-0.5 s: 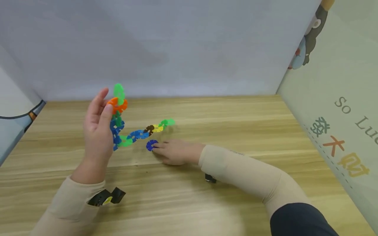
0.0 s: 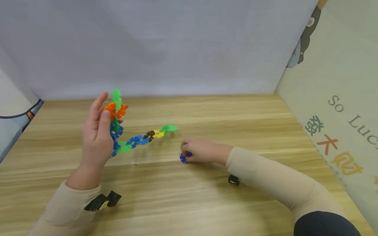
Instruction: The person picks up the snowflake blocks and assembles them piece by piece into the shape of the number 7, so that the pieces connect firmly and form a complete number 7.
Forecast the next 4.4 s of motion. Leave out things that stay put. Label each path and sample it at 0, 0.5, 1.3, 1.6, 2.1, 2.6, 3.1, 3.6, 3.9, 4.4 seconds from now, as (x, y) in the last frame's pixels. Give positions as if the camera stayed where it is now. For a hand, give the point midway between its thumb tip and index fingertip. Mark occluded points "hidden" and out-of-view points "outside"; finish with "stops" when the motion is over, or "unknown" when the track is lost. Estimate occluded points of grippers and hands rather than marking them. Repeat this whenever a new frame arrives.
multicolored snowflake block assembly: (135, 142) (146, 148) (173, 157) (173, 149) (174, 152) (183, 158) (186, 157) (185, 159) (183, 167) (173, 159)
dark blue snowflake block: (185, 157) (194, 158) (180, 112) (171, 110) (170, 114) (174, 119) (171, 118) (173, 121) (172, 118) (145, 102)
left hand: (112, 103) (121, 107) (156, 119) (164, 122) (167, 122) (176, 126) (174, 124) (176, 126) (176, 127) (153, 114)
right hand: (183, 157) (190, 157) (178, 112) (171, 108) (169, 112) (172, 117) (169, 116) (171, 118) (170, 116) (201, 143)

